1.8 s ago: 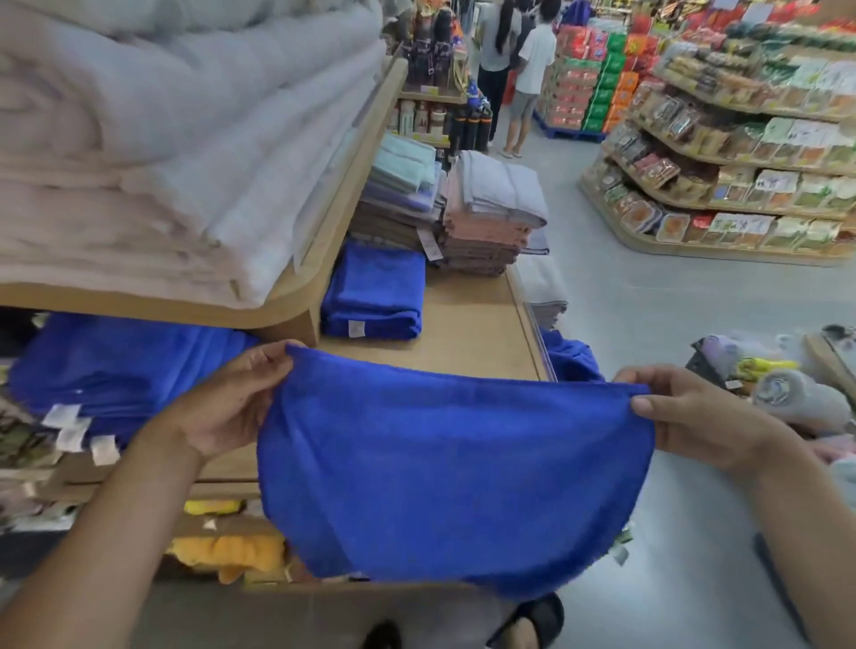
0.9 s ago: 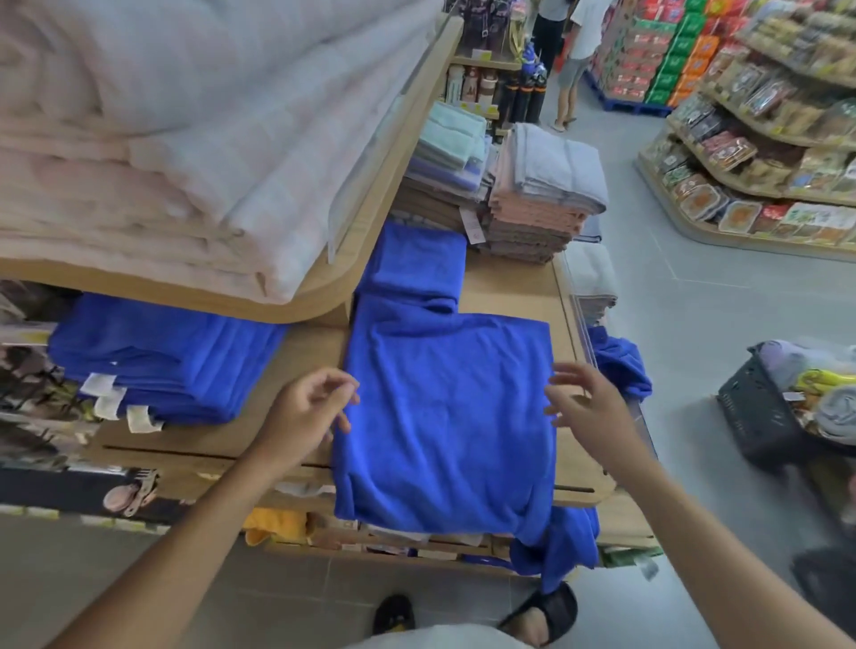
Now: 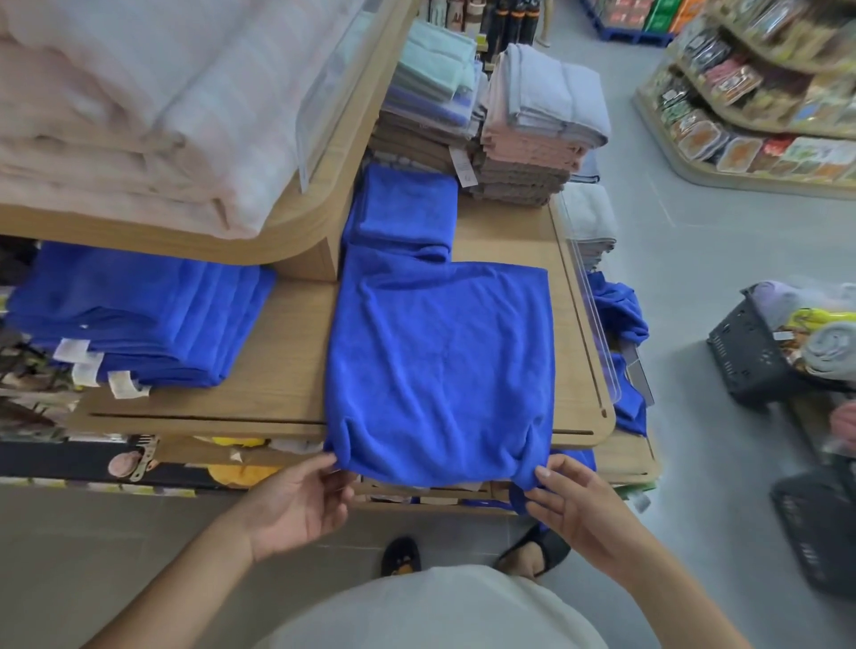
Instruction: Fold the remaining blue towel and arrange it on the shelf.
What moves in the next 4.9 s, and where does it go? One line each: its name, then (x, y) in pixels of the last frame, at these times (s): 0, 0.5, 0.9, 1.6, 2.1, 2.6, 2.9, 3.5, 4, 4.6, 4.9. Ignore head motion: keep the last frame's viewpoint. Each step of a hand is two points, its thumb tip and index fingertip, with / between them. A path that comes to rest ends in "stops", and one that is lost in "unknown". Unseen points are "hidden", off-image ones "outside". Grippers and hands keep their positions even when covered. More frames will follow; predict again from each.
blue towel: (441, 372) (440, 376) (439, 381) (441, 379) (442, 371) (450, 340) (446, 329) (451, 375) (458, 366) stops
left hand: (346, 460)/(360, 464) (302, 464)/(308, 464) (313, 472)/(316, 474) (353, 291)/(333, 290) (370, 261)/(379, 267) unknown
right hand: (531, 476)/(540, 473) (577, 477)/(583, 477) (560, 484)/(561, 485) (544, 297)/(543, 269) (544, 291)/(542, 288) (570, 224)/(562, 226) (582, 224)/(577, 224) (580, 384)/(577, 386) (556, 359)/(563, 358) (526, 358)/(545, 360) (537, 344)/(540, 362)

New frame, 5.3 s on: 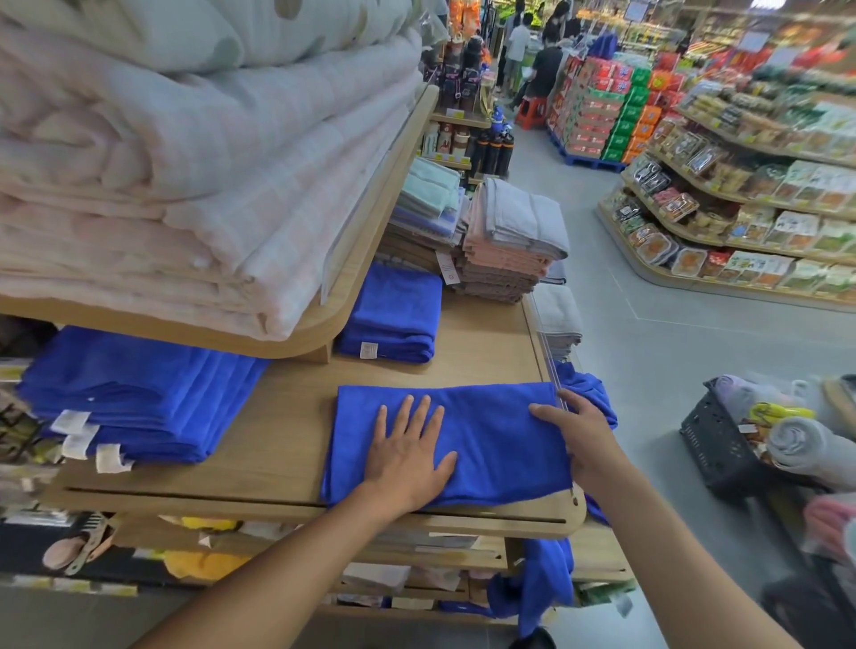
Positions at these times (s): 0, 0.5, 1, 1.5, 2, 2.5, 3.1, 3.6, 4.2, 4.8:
blue towel: (457, 444) (404, 443) (392, 437) (395, 444) (404, 415) (423, 278) (400, 289) stops
blue towel: (588, 395) (588, 395) (588, 395) (588, 395) (588, 395) (588, 395) (588, 395) (588, 395) (584, 425) (588, 422)
left hand: (454, 449)/(436, 403) (350, 408)/(364, 399) (336, 434)/(330, 400) (341, 444)/(322, 413) (371, 391)/(362, 375) (394, 279)/(394, 277) (369, 322)/(371, 331) (529, 400)/(528, 378) (535, 405)/(530, 381) (540, 407)/(531, 382)
right hand: (528, 407)/(544, 392) (411, 359)/(433, 314) (431, 408)/(459, 398) (426, 418)/(446, 427) (425, 404)/(425, 382) (444, 264)/(445, 253) (438, 302)/(440, 293) (587, 393)/(581, 382) (589, 377)/(597, 388) (600, 356)/(599, 361)

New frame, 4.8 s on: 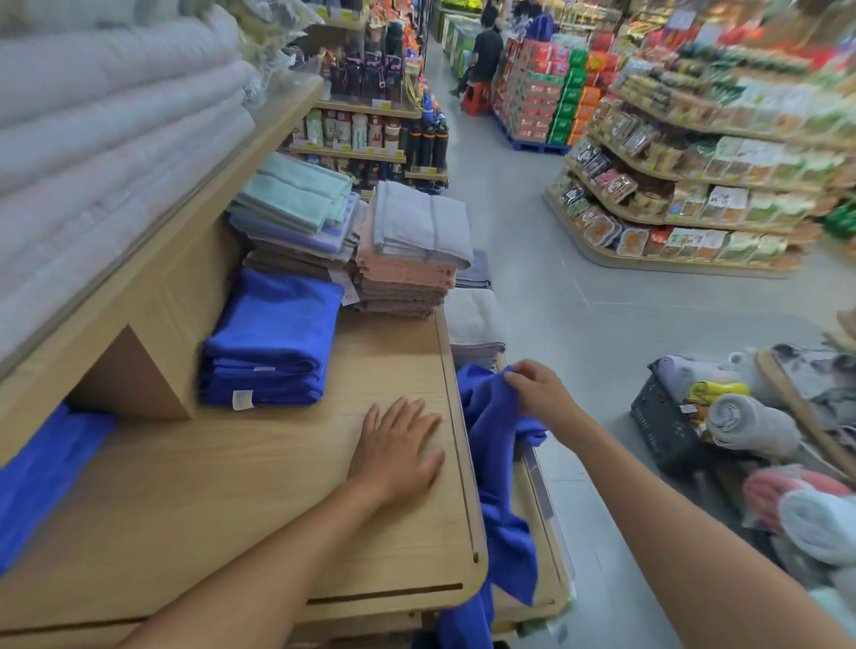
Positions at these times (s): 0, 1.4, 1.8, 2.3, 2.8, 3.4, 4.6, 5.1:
blue towel: (498, 455) (451, 439) (431, 499) (435, 499) (431, 503) (437, 574) (363, 550) (357, 564)
left hand: (441, 446)/(435, 413) (387, 532)/(376, 531) (338, 574)/(318, 561) (366, 584)/(360, 585) (348, 536)/(358, 531) (389, 416)/(403, 434) (283, 483)/(283, 482) (327, 446)/(320, 452)
right hand: (508, 379)/(506, 385) (519, 355)/(520, 360) (395, 578)/(399, 557) (398, 523)/(408, 550) (372, 613)/(409, 600) outside (359, 586)/(390, 586) (372, 600)/(371, 610)

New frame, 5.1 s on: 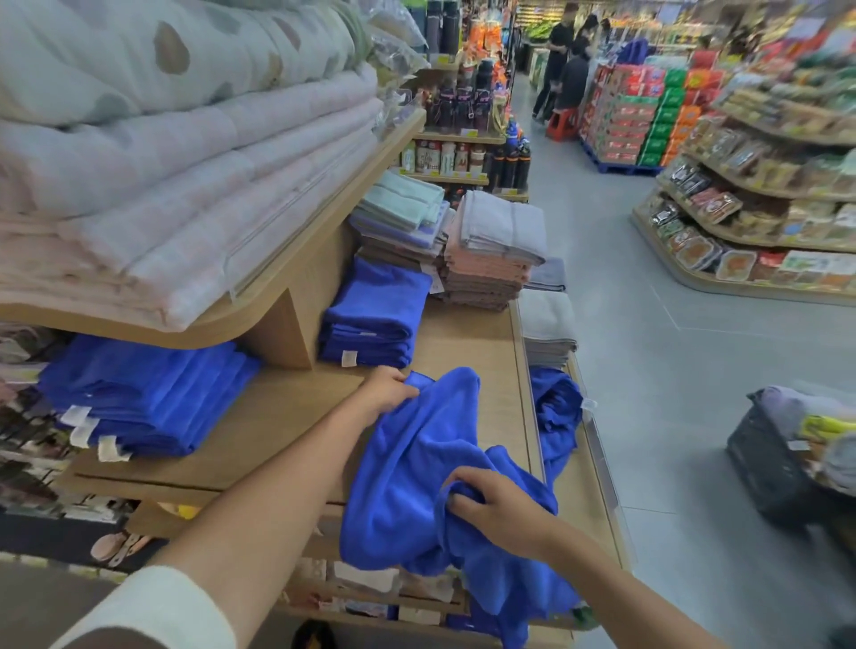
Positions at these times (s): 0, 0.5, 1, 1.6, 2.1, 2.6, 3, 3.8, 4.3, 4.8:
blue towel: (435, 482) (451, 439) (454, 412) (417, 357) (423, 287) (432, 263) (447, 272) (407, 457) (395, 450) (395, 450)
left hand: (413, 395)/(409, 398) (417, 287)/(434, 288) (445, 264)/(461, 270) (459, 169)/(466, 173) outside outside outside/(159, 2) (286, 351)/(285, 360) (269, 443)/(273, 448) (278, 523)/(308, 538)
right hand: (448, 498)/(446, 508) (436, 334)/(424, 348) (459, 259)/(464, 272) (470, 212)/(475, 224) (461, 231)/(501, 253) (564, 258)/(579, 289) (707, 206)/(689, 168) (504, 364)/(502, 366) (488, 434)/(483, 427) (461, 550)/(466, 538)

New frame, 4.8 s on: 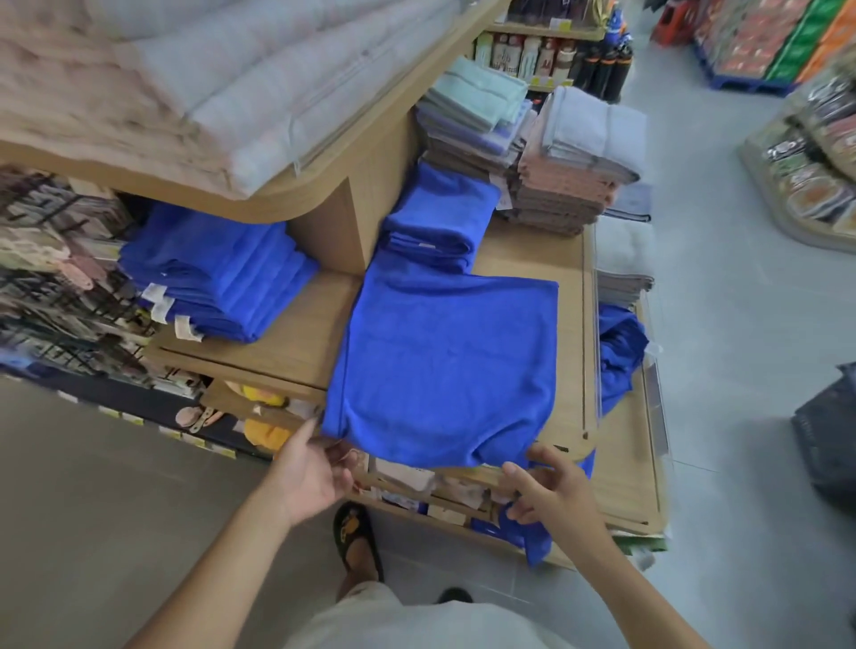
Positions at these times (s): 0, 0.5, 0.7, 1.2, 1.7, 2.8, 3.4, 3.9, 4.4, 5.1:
blue towel: (448, 364) (446, 383) (447, 382) (442, 385) (446, 372) (445, 381) (446, 351) (439, 320) (440, 354) (447, 355)
left hand: (331, 414)/(358, 431) (321, 425)/(331, 428) (318, 429)/(330, 428) (334, 442)/(323, 441) (298, 416)/(307, 409) (369, 284)/(359, 290) unknown
right hand: (504, 465)/(510, 455) (545, 506)/(554, 521) (539, 493)/(550, 517) (539, 507)/(551, 512) (554, 479)/(562, 485) (534, 299)/(541, 295) (553, 245)/(555, 255) (563, 253)/(564, 250) (551, 376)/(548, 376) (534, 351)/(548, 351)

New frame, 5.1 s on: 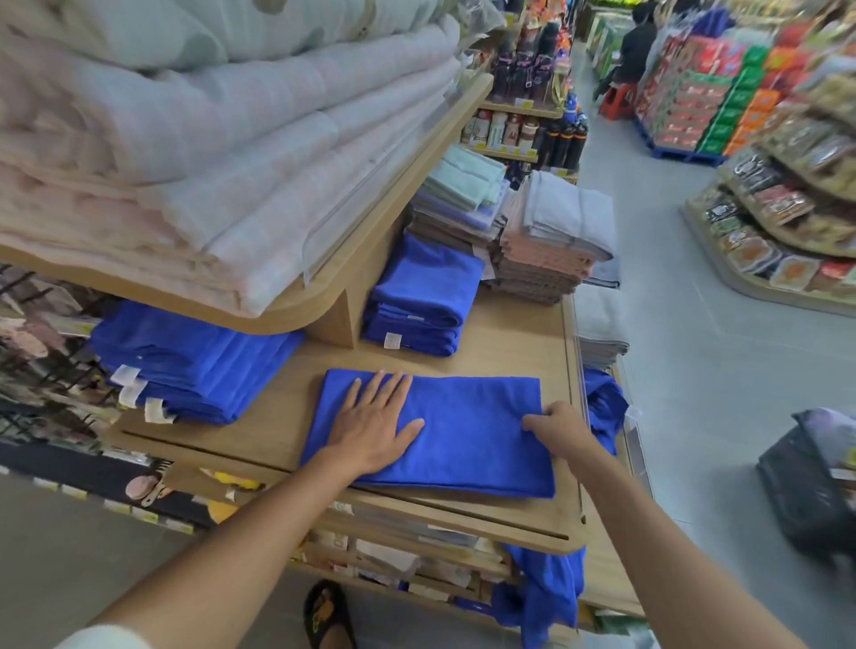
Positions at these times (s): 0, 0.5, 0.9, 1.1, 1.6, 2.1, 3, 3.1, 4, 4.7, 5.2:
blue towel: (439, 432) (478, 419) (436, 424) (431, 434) (438, 426) (449, 385) (440, 265) stops
blue towel: (603, 412) (603, 412) (603, 412) (603, 412) (603, 412) (603, 412) hidden hidden (588, 447) (600, 461) (670, 445)
left hand: (418, 418)/(404, 375) (481, 424)/(467, 379) (384, 378)/(396, 369) (368, 382)/(389, 380) (395, 409)/(389, 374) (412, 374)/(420, 376) (400, 284)/(402, 288) (397, 294)/(401, 305) (560, 422)/(559, 391) (562, 421)/(561, 386) (655, 468)/(636, 430)
right hand: (526, 428)/(541, 428) (534, 367)/(537, 368) (440, 350)/(454, 329) (389, 374)/(403, 367) (452, 397)/(475, 405) (461, 361)/(464, 334) (463, 274)/(471, 263) (467, 281)/(473, 272) (575, 472)/(577, 456) (641, 430)/(635, 420) (805, 341)/(786, 339)

